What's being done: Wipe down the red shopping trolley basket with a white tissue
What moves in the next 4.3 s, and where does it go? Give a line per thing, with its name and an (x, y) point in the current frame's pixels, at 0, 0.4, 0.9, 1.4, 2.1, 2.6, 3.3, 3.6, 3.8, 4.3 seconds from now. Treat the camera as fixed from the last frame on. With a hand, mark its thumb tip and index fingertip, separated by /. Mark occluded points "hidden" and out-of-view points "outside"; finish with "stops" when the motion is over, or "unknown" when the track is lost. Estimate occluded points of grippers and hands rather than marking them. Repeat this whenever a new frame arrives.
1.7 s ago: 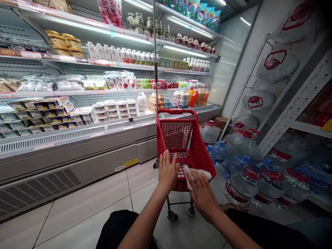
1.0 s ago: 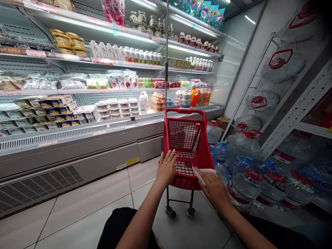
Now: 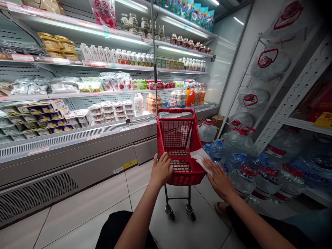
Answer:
white tissue: (201, 159) (204, 165) (199, 176) (208, 179) (219, 166) (204, 167) (188, 159) (209, 162) (213, 160) (197, 166)
left hand: (170, 165)/(172, 163) (182, 174)/(184, 162) (169, 162)/(174, 152) (182, 169)/(187, 158) (184, 164)/(191, 154) (168, 161)/(176, 149) (175, 162)/(178, 149) (172, 162)/(178, 149) (174, 163)/(179, 151) (182, 163)/(182, 150)
right hand: (209, 174)/(203, 161) (192, 180)/(187, 166) (195, 191)/(187, 175) (186, 183)/(184, 166) (212, 174)/(216, 161) (199, 177)/(193, 162) (180, 164)/(178, 149) (209, 168)/(205, 154) (214, 169)/(213, 156) (186, 168)/(182, 152)

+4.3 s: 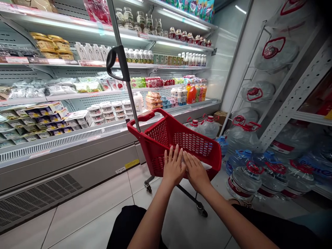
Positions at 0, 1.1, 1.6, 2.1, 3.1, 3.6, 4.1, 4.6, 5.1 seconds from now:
white tissue: (200, 165) (205, 162) (191, 170) (197, 166) (188, 174) (188, 160) (171, 172) (181, 160) (196, 146)
left hand: (183, 163)/(183, 149) (180, 162)/(178, 149) (181, 166)/(181, 153) (181, 165)/(183, 154) (177, 164)/(176, 152) (174, 166)/(173, 153) (151, 162)/(152, 151) (173, 169)/(167, 156) (168, 169)/(168, 154)
right hand: (188, 167)/(183, 152) (202, 171)/(196, 163) (186, 182)/(180, 168) (192, 178)/(187, 164) (185, 192)/(176, 177) (194, 167)/(186, 156) (178, 187)/(162, 175) (181, 177)/(172, 163) (194, 160)/(186, 148)

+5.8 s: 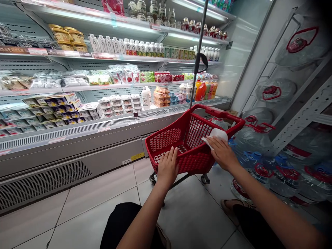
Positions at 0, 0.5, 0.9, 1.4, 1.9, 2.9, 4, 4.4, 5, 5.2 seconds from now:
red shopping trolley: (190, 143) (191, 143) (190, 142) (191, 144) (190, 146) (186, 143) (190, 137) (189, 139) (185, 141) (184, 141)
white tissue: (216, 137) (201, 146) (211, 138) (212, 143) (231, 133) (195, 145) (205, 137) (209, 138) (199, 146) (199, 142)
left hand: (176, 164)/(177, 149) (184, 163)/(187, 148) (197, 164)/(199, 147) (211, 160)/(211, 144) (208, 161)/(213, 147) (188, 164)/(189, 149) (180, 167)/(179, 147) (195, 174)/(192, 152) (183, 171)/(182, 154) (187, 169)/(183, 151)
right hand: (212, 149)/(205, 137) (201, 162)/(192, 149) (213, 153)/(203, 141) (209, 157)/(201, 145) (232, 145)/(224, 133) (197, 165)/(188, 153) (206, 149)/(197, 139) (207, 151)/(200, 141) (197, 159)/(190, 149) (198, 154)/(191, 146)

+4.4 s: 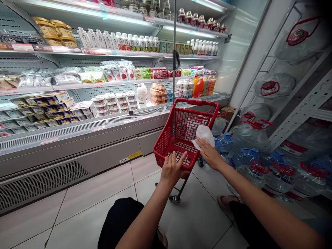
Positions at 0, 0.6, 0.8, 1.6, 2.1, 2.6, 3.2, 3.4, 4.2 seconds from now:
red shopping trolley: (184, 138) (180, 141) (178, 140) (172, 141) (168, 140) stops
white tissue: (204, 137) (193, 145) (194, 141) (198, 151) (196, 154) (193, 156) (187, 167) (187, 170) (201, 154)
left hand: (189, 173)/(186, 152) (178, 171)/(177, 153) (182, 169)/(178, 151) (179, 174)/(180, 154) (184, 171)/(183, 151) (183, 173)/(183, 153) (177, 175)/(181, 151) (178, 173)/(181, 151) (186, 174)/(184, 152)
right hand: (202, 150)/(195, 140) (192, 159)/(185, 148) (192, 154)/(186, 145) (198, 161)/(192, 153) (180, 166)/(178, 152) (194, 167)/(186, 158) (186, 181)/(178, 167) (188, 173)/(178, 161) (206, 162)/(202, 150)

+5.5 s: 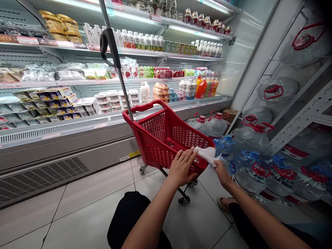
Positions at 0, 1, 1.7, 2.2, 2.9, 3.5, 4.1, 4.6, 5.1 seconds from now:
red shopping trolley: (169, 141) (175, 144) (176, 143) (177, 143) stops
white tissue: (207, 155) (200, 164) (211, 155) (202, 154) (165, 138) (205, 151) (192, 151) (187, 152) (218, 160)
left hand: (196, 174)/(198, 151) (183, 165)/(184, 144) (179, 162)/(180, 142) (161, 153)/(160, 136) (158, 147)/(161, 130) (168, 151)/(169, 137) (173, 152)/(167, 133) (181, 155)/(178, 140) (178, 150)/(175, 136)
right hand: (209, 164)/(203, 155) (195, 173)/(194, 157) (201, 158)/(198, 151) (199, 165)/(198, 151) (161, 147)/(158, 133) (198, 158)/(198, 146) (190, 161)/(187, 149) (183, 159)/(180, 152) (216, 170)/(213, 162)

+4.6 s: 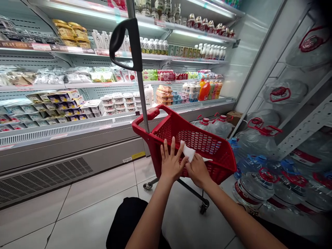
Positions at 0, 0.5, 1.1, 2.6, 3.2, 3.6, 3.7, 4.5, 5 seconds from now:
red shopping trolley: (184, 147) (184, 145) (187, 145) (193, 149) (192, 150) (195, 148) (196, 149) (203, 149) (211, 153)
white tissue: (191, 154) (224, 163) (205, 162) (216, 179) (202, 170) (198, 168) (196, 172) (188, 162) (232, 150)
left hand: (186, 157)/(183, 142) (183, 151)/(180, 138) (195, 159)/(194, 145) (189, 164)/(187, 148) (178, 164)/(174, 149) (200, 187)/(193, 160) (196, 184)/(189, 157) (186, 167)/(182, 149) (183, 164)/(178, 149)
right hand: (188, 161)/(185, 154) (222, 174)/(218, 165) (205, 173)/(200, 163) (222, 196)/(214, 178) (212, 188)/(199, 171) (203, 188)/(198, 169) (201, 189)/(193, 171) (189, 175)/(181, 161) (231, 161)/(226, 148)

